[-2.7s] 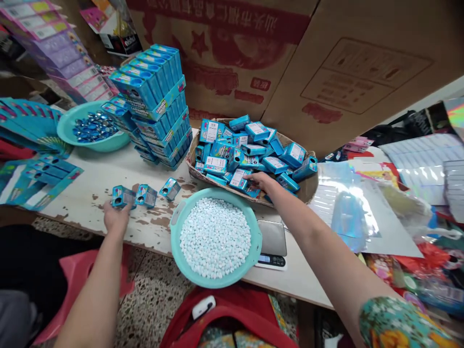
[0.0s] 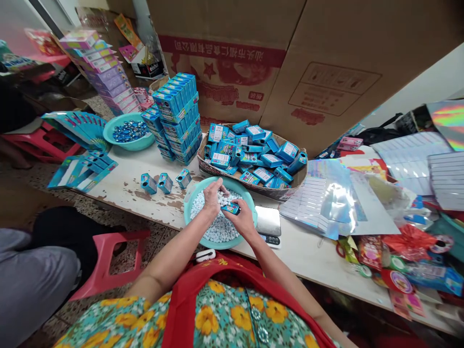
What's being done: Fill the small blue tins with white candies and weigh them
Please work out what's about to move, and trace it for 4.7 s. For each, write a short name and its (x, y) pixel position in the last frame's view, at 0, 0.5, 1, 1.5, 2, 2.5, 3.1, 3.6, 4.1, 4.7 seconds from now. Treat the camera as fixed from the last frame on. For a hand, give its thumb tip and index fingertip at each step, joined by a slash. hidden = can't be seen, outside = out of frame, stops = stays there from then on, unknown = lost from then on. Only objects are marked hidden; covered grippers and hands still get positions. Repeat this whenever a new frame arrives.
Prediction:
small blue candy tin: (231, 209) (227, 207) (229, 203) (241, 202) (233, 205) (231, 203) (230, 202) (232, 199) (243, 202) (231, 202)
left hand: (221, 178)/(223, 187) (220, 178)/(223, 189) (221, 180)/(225, 192) (226, 201)/(223, 199) (221, 182)/(223, 187) (220, 174)/(223, 182) (220, 172)/(223, 182) (219, 173)/(224, 178) (230, 205)/(229, 204) (220, 176)/(220, 183)
right hand: (226, 210)/(229, 204) (223, 208)/(226, 202) (225, 206)/(228, 199) (237, 205)/(243, 198) (229, 208)/(233, 202) (226, 204)/(230, 197) (226, 202)/(229, 196) (230, 202)/(234, 194) (242, 204)/(247, 197) (227, 204)/(230, 197)

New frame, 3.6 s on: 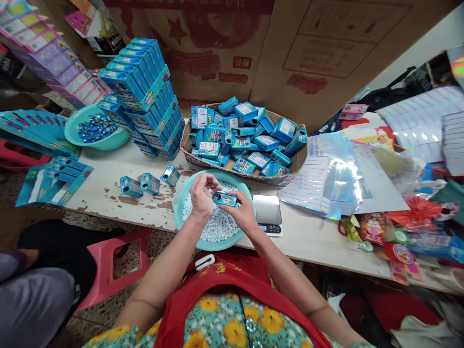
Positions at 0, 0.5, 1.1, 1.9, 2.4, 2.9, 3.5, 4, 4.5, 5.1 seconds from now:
small blue candy tin: (225, 199) (237, 201) (225, 202) (232, 203) (274, 202) stops
small blue candy tin: (209, 149) (209, 149) (209, 149) (209, 149) (212, 147) (247, 200) (236, 225) (235, 210) (227, 209) (222, 205)
left hand: (203, 174)/(211, 178) (224, 202)/(223, 201) (205, 177)/(208, 184) (207, 179)/(210, 189) (222, 152)/(207, 141) (241, 198)/(239, 186) (233, 198)/(229, 196) (216, 186)/(217, 191) (217, 183)/(216, 188) (212, 177)/(212, 183)
right hand: (221, 205)/(226, 195) (236, 206)/(241, 196) (219, 207)/(222, 198) (229, 206)/(233, 196) (274, 200)/(281, 198) (238, 211)/(256, 181) (233, 232)/(233, 219) (231, 215)/(236, 206) (223, 214)/(225, 203) (218, 210)/(222, 199)

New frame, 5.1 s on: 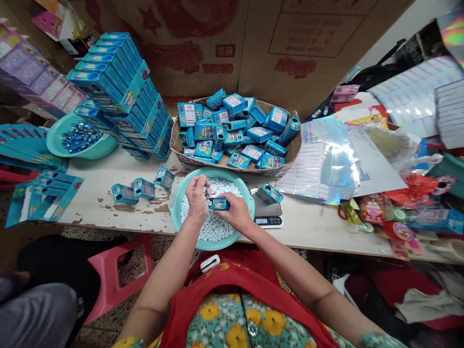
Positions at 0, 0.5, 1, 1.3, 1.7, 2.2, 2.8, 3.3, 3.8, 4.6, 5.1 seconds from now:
small blue candy tin: (218, 204) (218, 199) (221, 196) (223, 197) (241, 196) (238, 201) (218, 206) (221, 201) (218, 199) (216, 201) (231, 209)
left hand: (204, 177)/(205, 183) (204, 178)/(206, 188) (208, 178)/(213, 183) (196, 177)/(204, 182) (228, 200)/(224, 197) (212, 187)/(212, 191) (196, 175)/(200, 184) (194, 171)/(202, 178) (194, 169)/(200, 179) (210, 172)/(211, 181) (216, 192)/(214, 193)
right hand: (215, 210)/(217, 198) (215, 205)/(217, 195) (219, 202)/(221, 192) (222, 202)/(225, 193) (238, 200)/(244, 189) (233, 204)/(239, 195) (214, 209)/(218, 199) (217, 203)/(220, 194) (214, 201)/(217, 192) (213, 205)/(217, 196) (233, 214)/(238, 203)

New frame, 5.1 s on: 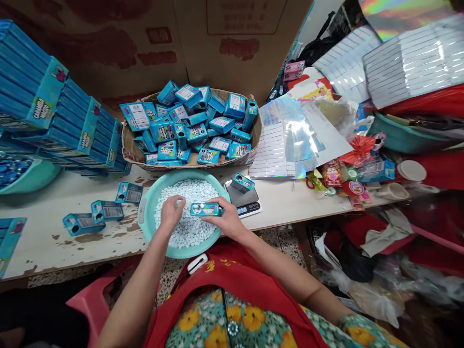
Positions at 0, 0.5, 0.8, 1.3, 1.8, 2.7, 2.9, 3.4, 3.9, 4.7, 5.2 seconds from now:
small blue candy tin: (242, 184) (242, 184) (236, 171) (205, 199) (205, 220) (220, 231) (239, 228) (271, 218) (265, 193) (245, 188) (245, 188)
small blue candy tin: (205, 210) (248, 209) (264, 196) (244, 189) (244, 187) (244, 187) (244, 187) (246, 186) (233, 183) (120, 209) (118, 208)
left hand: (185, 197)/(184, 198) (227, 186)/(232, 178) (235, 178)/(236, 167) (206, 205)/(200, 191) (184, 196)/(190, 201) (203, 208)/(199, 210) (220, 200)/(216, 200) (250, 183)/(245, 178) (229, 185)/(229, 184) (115, 214)/(110, 217) unknown
right hand: (202, 218)/(206, 205) (244, 213)/(249, 201) (260, 198)/(267, 191) (230, 202)/(240, 182) (199, 223)/(206, 215) (222, 243)/(225, 228) (241, 239)/(244, 225) (271, 223)/(274, 215) (261, 196)/(268, 192) (268, 212)/(273, 207) (262, 209)/(266, 204)

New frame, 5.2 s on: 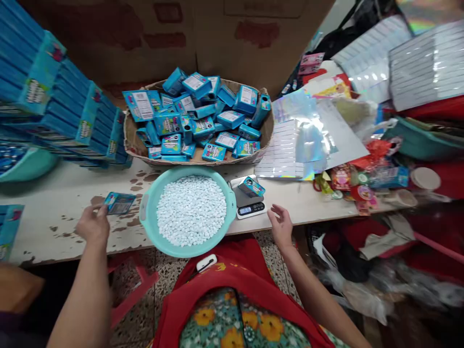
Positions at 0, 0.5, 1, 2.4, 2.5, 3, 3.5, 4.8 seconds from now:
small blue candy tin: (252, 188) (252, 188) (246, 184) (203, 192) (201, 192) (194, 183) (128, 180) (127, 186)
small blue candy tin: (187, 130) (187, 130) (187, 130) (187, 130) (187, 130) (187, 130) (191, 127) (271, 186)
right hand: (270, 211)/(274, 206) (272, 209)/(273, 206) (245, 190)/(250, 179) (203, 200)/(205, 189) (201, 201)/(203, 189) (192, 193)/(192, 179) (182, 130)/(188, 119) (277, 205)/(280, 183)

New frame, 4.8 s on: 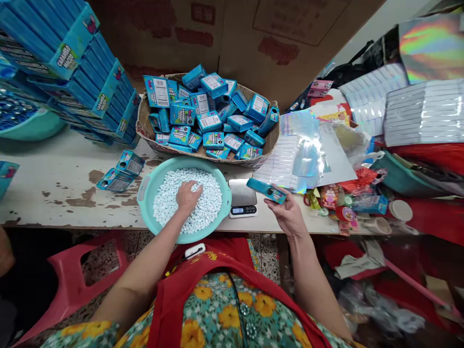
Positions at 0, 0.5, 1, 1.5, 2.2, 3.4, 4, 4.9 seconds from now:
small blue candy tin: (266, 190) (220, 196) (198, 202) (196, 199) (194, 199) (214, 191) (194, 196) (198, 197)
left hand: (201, 186)/(197, 185) (175, 180)/(179, 185) (169, 171)/(173, 178) (172, 170)/(174, 180) (171, 171)/(178, 177) (195, 189)/(193, 188) (167, 173)/(170, 176) (168, 164)/(177, 175)
right hand: (270, 206)/(275, 187) (218, 204)/(224, 191) (193, 209)/(197, 197) (190, 207)/(196, 195) (188, 207)/(192, 195) (210, 198)/(217, 186) (187, 204)/(193, 193) (193, 201)/(199, 190)

